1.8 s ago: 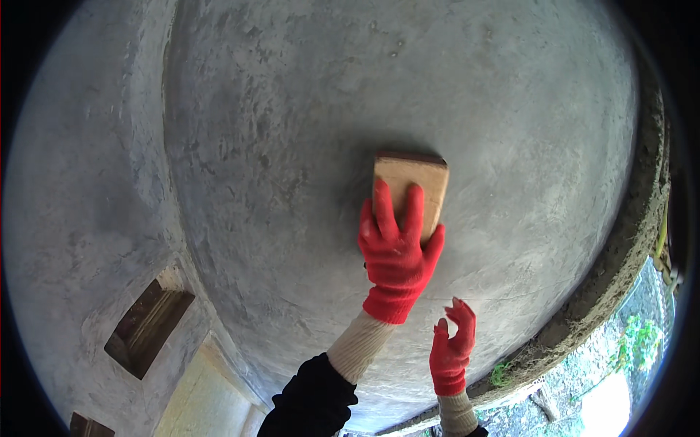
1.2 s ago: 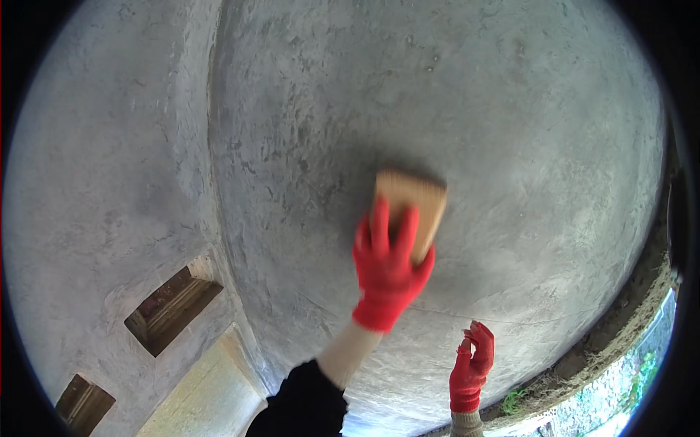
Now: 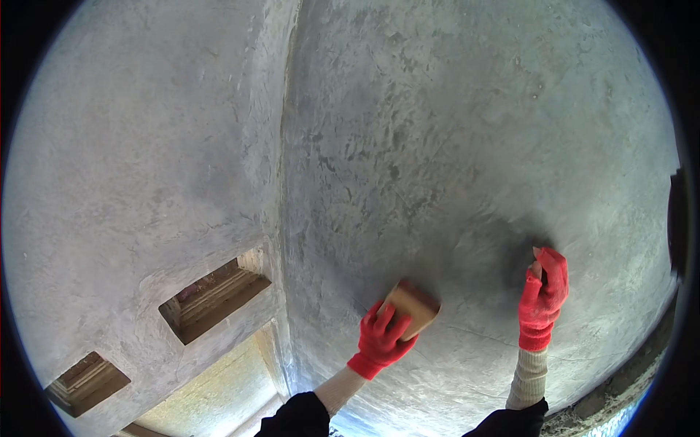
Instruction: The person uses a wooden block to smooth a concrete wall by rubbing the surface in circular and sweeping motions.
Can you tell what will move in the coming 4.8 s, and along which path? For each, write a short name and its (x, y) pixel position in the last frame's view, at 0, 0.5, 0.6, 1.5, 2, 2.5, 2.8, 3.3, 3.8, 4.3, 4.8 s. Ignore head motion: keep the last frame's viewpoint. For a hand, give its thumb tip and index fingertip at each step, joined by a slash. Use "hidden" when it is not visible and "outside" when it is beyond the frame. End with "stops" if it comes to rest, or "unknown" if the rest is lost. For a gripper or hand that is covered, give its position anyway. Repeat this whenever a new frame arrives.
wooden sanding block: (405, 312) (383, 273) (364, 296) (335, 208) (315, 184) (318, 162) (311, 269) (352, 300) (482, 304) (566, 352) (522, 364)
left hand: (418, 319)/(413, 301) (398, 291)/(380, 263) (387, 309)/(367, 285) (360, 237)/(333, 202) (345, 209)/(319, 170) (340, 185)/(313, 140) (331, 276)/(301, 247) (369, 312)/(340, 276) (444, 337)/(440, 299) (437, 300)/(439, 272) (435, 296)/(439, 269)
right hand: (535, 268)/(537, 252) (528, 271)/(528, 257) (526, 269)/(527, 255) (529, 276)/(529, 262) (525, 277)/(526, 265) (523, 279)/(524, 262) (521, 275)/(523, 260) (452, 316)/(461, 300) (467, 333)/(511, 317) (534, 362)/(576, 357) (505, 372)/(539, 362)

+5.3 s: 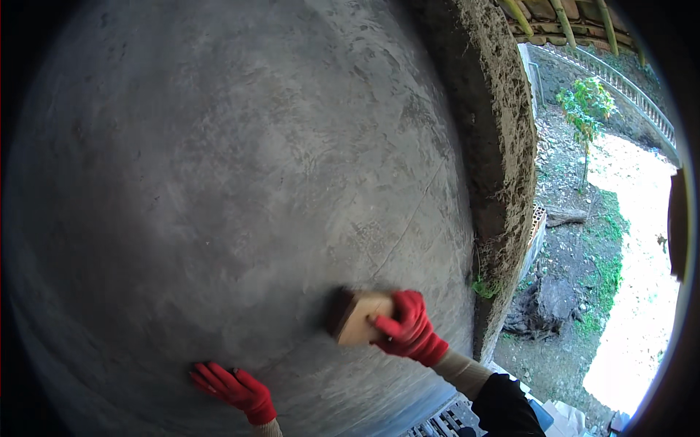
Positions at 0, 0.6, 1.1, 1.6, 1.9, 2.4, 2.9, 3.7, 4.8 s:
wooden sanding block: (372, 319) (396, 256) (399, 274) (387, 315) (421, 260) (443, 219) (452, 232) (386, 321) (371, 322)
right hand: (377, 325)/(377, 302) (392, 282)/(411, 243) (399, 293)/(412, 263) (396, 321)/(390, 310) (409, 294)/(429, 265) (421, 255)/(445, 217) (429, 263)/(456, 225) (395, 323)/(387, 319) (379, 326)/(368, 321)

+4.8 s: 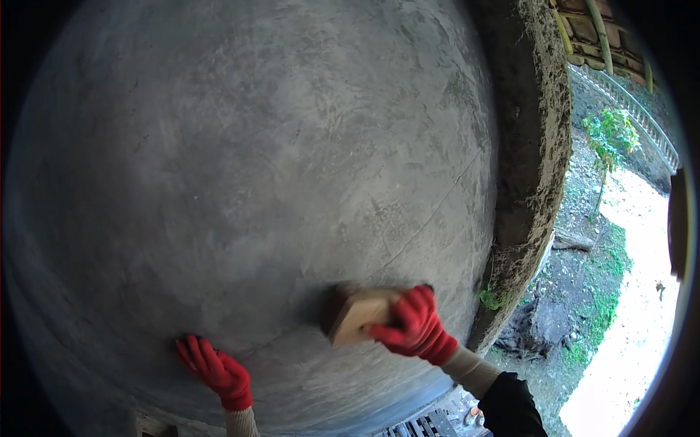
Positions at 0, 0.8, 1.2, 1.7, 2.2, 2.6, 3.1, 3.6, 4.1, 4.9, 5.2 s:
wooden sanding block: (374, 316) (420, 242) (426, 234) (381, 274) (341, 322) (339, 277) (440, 155) (366, 146) (309, 200) (233, 378) (188, 242)
left hand: (215, 353)/(201, 335) (218, 351)/(202, 332) (218, 351)/(203, 334) (218, 352)/(202, 333) (224, 351)/(209, 333) (229, 341)/(220, 328) (207, 395)/(191, 387) (227, 423)/(221, 433) (237, 429)/outside (249, 435)/outside outside
right hand: (381, 322)/(372, 315) (408, 276)/(426, 246) (413, 276)/(435, 243) (392, 294)/(394, 279) (359, 325)/(344, 323) (353, 293)/(348, 274) (415, 192)/(441, 156) (349, 193)/(376, 131) (302, 255)/(293, 210) (250, 381)/(227, 382) (215, 308)/(176, 281)

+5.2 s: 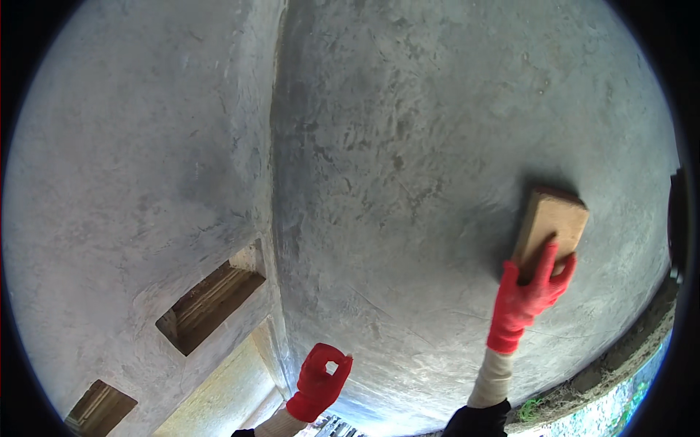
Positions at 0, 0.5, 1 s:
wooden sanding block: (548, 237) (527, 221) (475, 182)
left hand: (351, 356)/(343, 358) (348, 357)/(340, 358) (335, 358)/(329, 351)
right hand: (492, 269)/(522, 243) (476, 253)/(510, 222) (427, 230)/(443, 186)

